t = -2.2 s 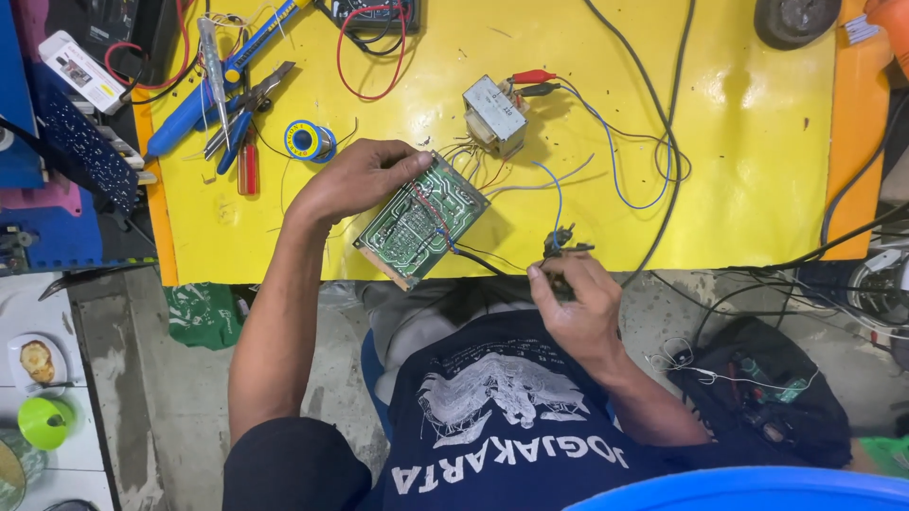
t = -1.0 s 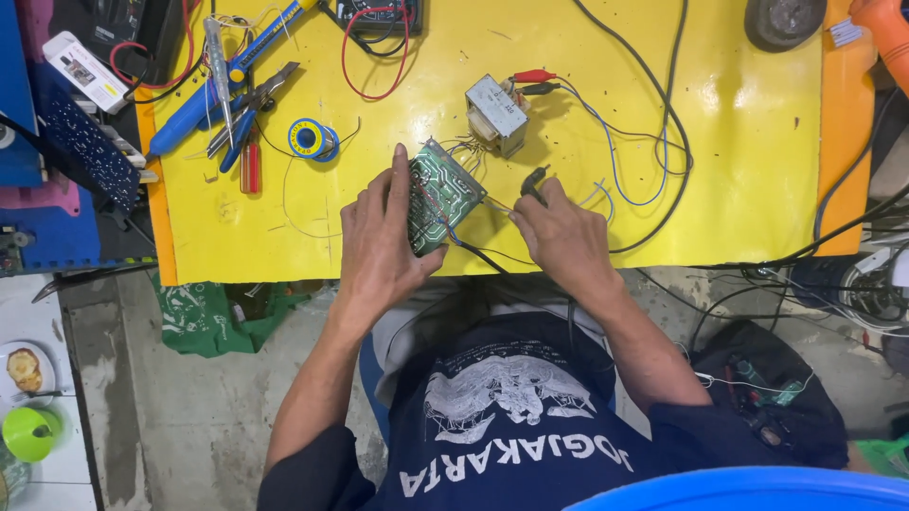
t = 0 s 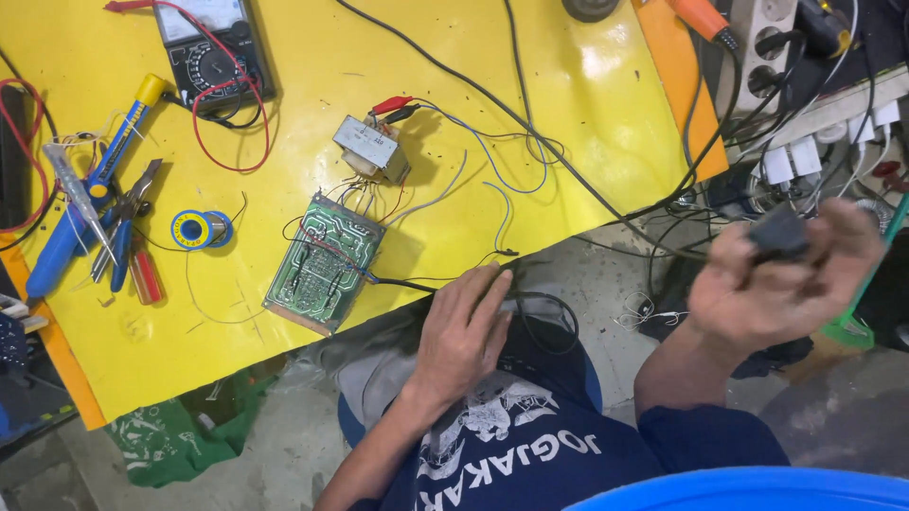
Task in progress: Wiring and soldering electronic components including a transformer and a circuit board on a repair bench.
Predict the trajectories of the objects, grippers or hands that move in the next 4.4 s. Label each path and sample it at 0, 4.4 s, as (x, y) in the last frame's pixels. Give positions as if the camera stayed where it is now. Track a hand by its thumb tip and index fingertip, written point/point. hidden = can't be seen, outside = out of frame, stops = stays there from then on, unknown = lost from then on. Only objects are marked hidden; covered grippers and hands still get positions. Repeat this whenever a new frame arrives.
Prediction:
black power plug with cord: (778, 234) outside
left hand: (508, 312)/(506, 278) (413, 241)/(420, 239)
right hand: (786, 266)/(829, 210) outside

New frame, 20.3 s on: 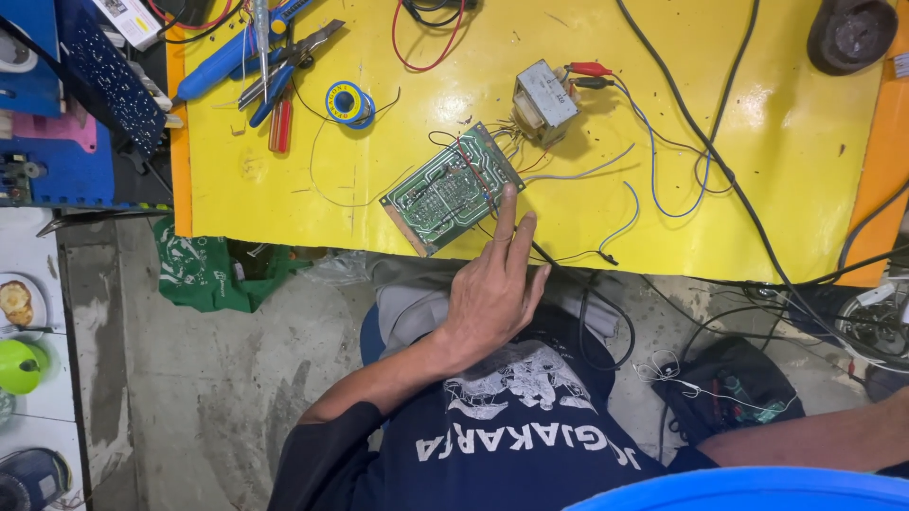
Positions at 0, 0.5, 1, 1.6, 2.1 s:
black power plug with cord: hidden hidden (847, 266) (702, 172) (657, 80)
left hand: (546, 265)/(534, 222) (545, 264)/(530, 222) (540, 266)/(525, 227) (540, 268)/(523, 221) (532, 267)/(520, 236)

